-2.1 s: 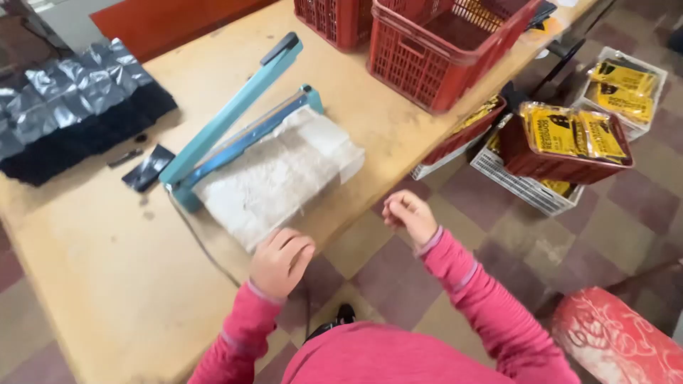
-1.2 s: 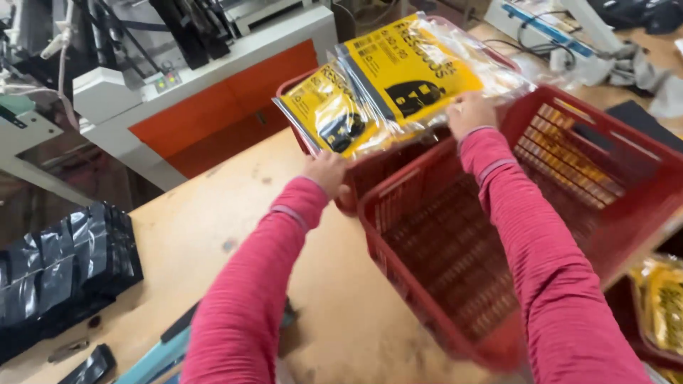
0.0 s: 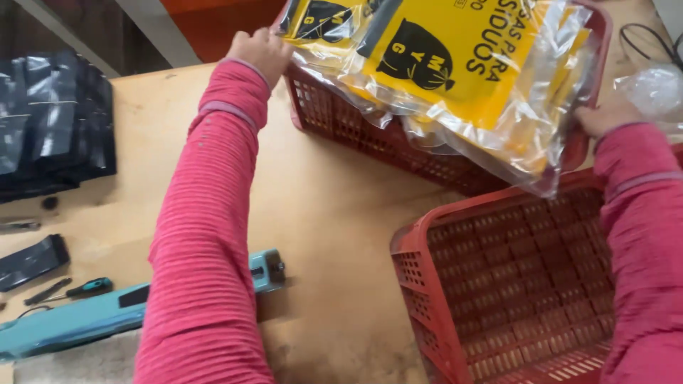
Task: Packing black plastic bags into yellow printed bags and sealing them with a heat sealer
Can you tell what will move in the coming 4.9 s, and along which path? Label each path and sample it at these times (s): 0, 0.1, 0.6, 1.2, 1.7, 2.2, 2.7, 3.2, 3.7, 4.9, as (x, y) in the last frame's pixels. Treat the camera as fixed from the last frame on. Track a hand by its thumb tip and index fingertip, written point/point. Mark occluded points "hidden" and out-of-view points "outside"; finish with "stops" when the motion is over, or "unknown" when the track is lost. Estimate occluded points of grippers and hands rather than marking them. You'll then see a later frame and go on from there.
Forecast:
red crate of yellow packs: (438, 91) (430, 89) (390, 87) (380, 85) (338, 78) (304, 65) (303, 73) (288, 106) (256, 129) (206, 95)
empty red crate: (528, 288) (528, 288) (528, 288) (528, 288) (528, 288) (528, 288) (528, 288) (528, 288) (528, 288) (533, 268)
teal heat sealer: (128, 309) (128, 309) (128, 309) (128, 309) (128, 309) (128, 309) (97, 299) (100, 295) (128, 286) (126, 371)
white taped block: (80, 365) (80, 365) (80, 365) (80, 365) (80, 365) (177, 360) (165, 366) (162, 367) (179, 363) outside
left hand: (274, 72)/(282, 55) (257, 64)/(273, 44) (453, 164)/(458, 155) (354, 187)/(353, 171) (84, 173)/(89, 149) outside/(33, 376) (70, 359)/(21, 332) (69, 349)/(25, 322) (91, 341)/(47, 314) outside
right hand: (577, 112)/(582, 120) (541, 134)/(554, 130) (463, 157)/(458, 159) (473, 153)/(470, 138) (367, 158)/(369, 162) (302, 173)/(303, 160) (188, 160)/(204, 151) (120, 190)/(141, 178) (40, 233)/(62, 219) outside

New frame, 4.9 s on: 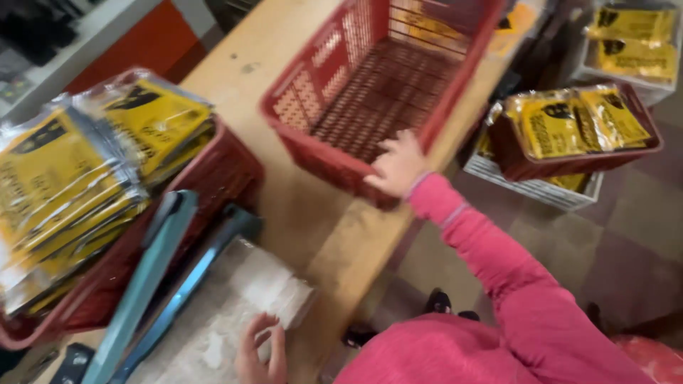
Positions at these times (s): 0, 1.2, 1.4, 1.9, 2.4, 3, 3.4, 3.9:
empty red crate: (384, 91) (313, 163) stops
left hand: (278, 326)/(267, 314) (387, 148)/(362, 137) (423, 96)/(408, 74) (432, 12)/(422, 8) (427, 5)/(417, 11) outside outside outside
right hand: (364, 175)/(383, 164) (500, 54)/(497, 44) (496, 34)/(497, 25) (490, 15)/(491, 4) outside outside outside unknown

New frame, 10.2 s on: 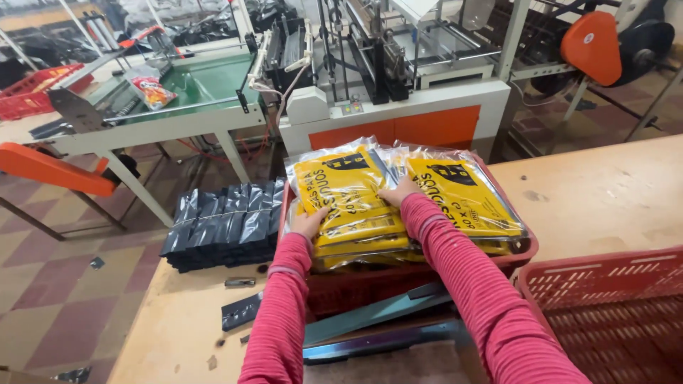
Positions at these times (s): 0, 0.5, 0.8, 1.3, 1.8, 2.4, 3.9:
teal heat sealer: (363, 331) (363, 331) (363, 331) (363, 331) (363, 331) (363, 331) (378, 333)
stack of yellow printed packs: (344, 201) (333, 214) (335, 221) (342, 225) (203, 332) outside outside
stack of yellow printed packs: (464, 201) (464, 201) (464, 201) (464, 201) (464, 201) (464, 201) (444, 191)
left hand: (336, 209)/(321, 215) (327, 210)/(312, 213) (338, 220)/(315, 229) (327, 231)/(316, 233) outside/(138, 366) outside (459, 231)/(464, 218)
right hand: (372, 195)/(400, 185) (355, 204)/(387, 192) (353, 193)/(390, 187) (352, 217)/(376, 215) (211, 361)/(229, 330) (287, 375)/(287, 370) (371, 307)/(380, 292)

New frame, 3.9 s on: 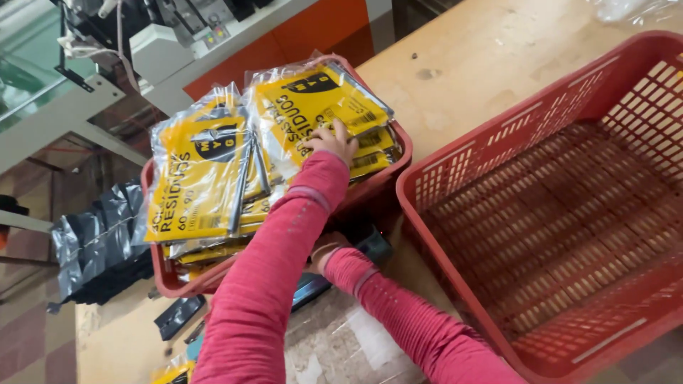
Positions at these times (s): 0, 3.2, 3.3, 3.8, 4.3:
teal heat sealer: (304, 283) (272, 294) stops
stack of yellow printed packs: (318, 115) outside outside outside outside
left hand: (348, 152)/(350, 136) outside outside outside outside

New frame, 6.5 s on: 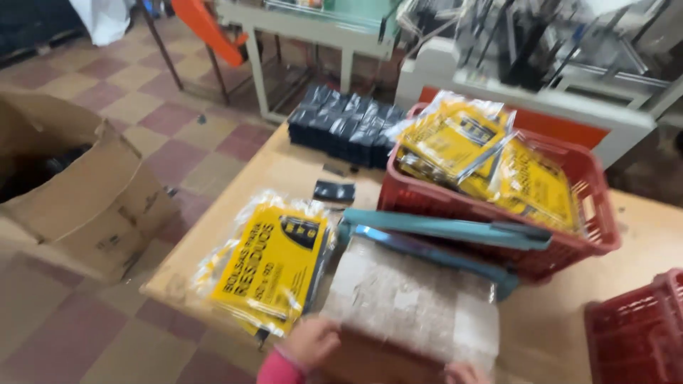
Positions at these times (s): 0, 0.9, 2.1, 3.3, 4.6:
teal heat sealer: (432, 243) (439, 245) (416, 250) (434, 243) (434, 243)
yellow printed pack of black bags: (272, 261) (289, 257) (282, 242) (423, 316) (410, 311)
left hand: (335, 336)/(339, 335) (266, 216)/(256, 224) (248, 193)/(245, 202) (386, 259)/(379, 258) (370, 255)/(370, 240)
right hand: (447, 376)/(446, 373) (505, 217)/(515, 228) (484, 240)/(490, 254) (466, 286)/(471, 293) (490, 326)/(496, 324)

